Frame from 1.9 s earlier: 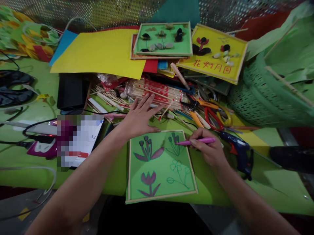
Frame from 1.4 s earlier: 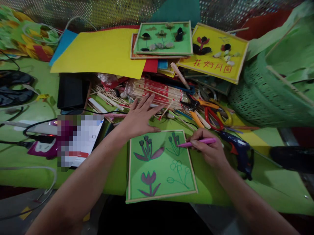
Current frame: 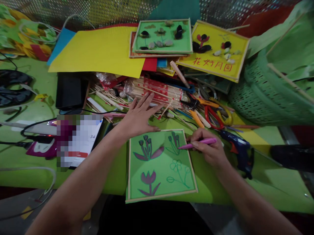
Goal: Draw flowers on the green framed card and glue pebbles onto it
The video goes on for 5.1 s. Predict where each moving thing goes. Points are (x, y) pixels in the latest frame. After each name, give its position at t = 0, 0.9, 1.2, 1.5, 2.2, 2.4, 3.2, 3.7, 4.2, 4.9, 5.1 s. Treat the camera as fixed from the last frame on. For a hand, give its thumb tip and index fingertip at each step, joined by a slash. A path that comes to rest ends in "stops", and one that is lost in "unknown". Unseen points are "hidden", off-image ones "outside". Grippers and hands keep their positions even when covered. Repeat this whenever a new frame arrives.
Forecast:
pink marker pen: (198, 144) (198, 146) (198, 143) (197, 142) (197, 141) (197, 142) (197, 139) (201, 137) (205, 157) stops
right hand: (191, 141)/(194, 143) (191, 144)/(195, 147) (191, 142)/(194, 144) (191, 140)/(194, 143) (191, 139)/(193, 140) (190, 139)/(193, 142) (191, 137)/(193, 139) (197, 135)/(197, 133) (198, 155)/(201, 154) stops

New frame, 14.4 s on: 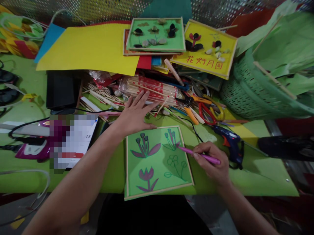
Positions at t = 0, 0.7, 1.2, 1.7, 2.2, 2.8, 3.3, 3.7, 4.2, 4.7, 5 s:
pink marker pen: (200, 155) (200, 156) (199, 156) (199, 155) (200, 153) (200, 152) (201, 152) (200, 134) (188, 135) stops
right hand: (193, 153)/(195, 155) (193, 155)/(195, 156) (193, 154)/(195, 156) (192, 154)/(194, 154) (194, 151)/(196, 153) (194, 151)/(196, 152) (194, 150)/(196, 151) (195, 135)/(199, 131) (183, 134)/(186, 134) stops

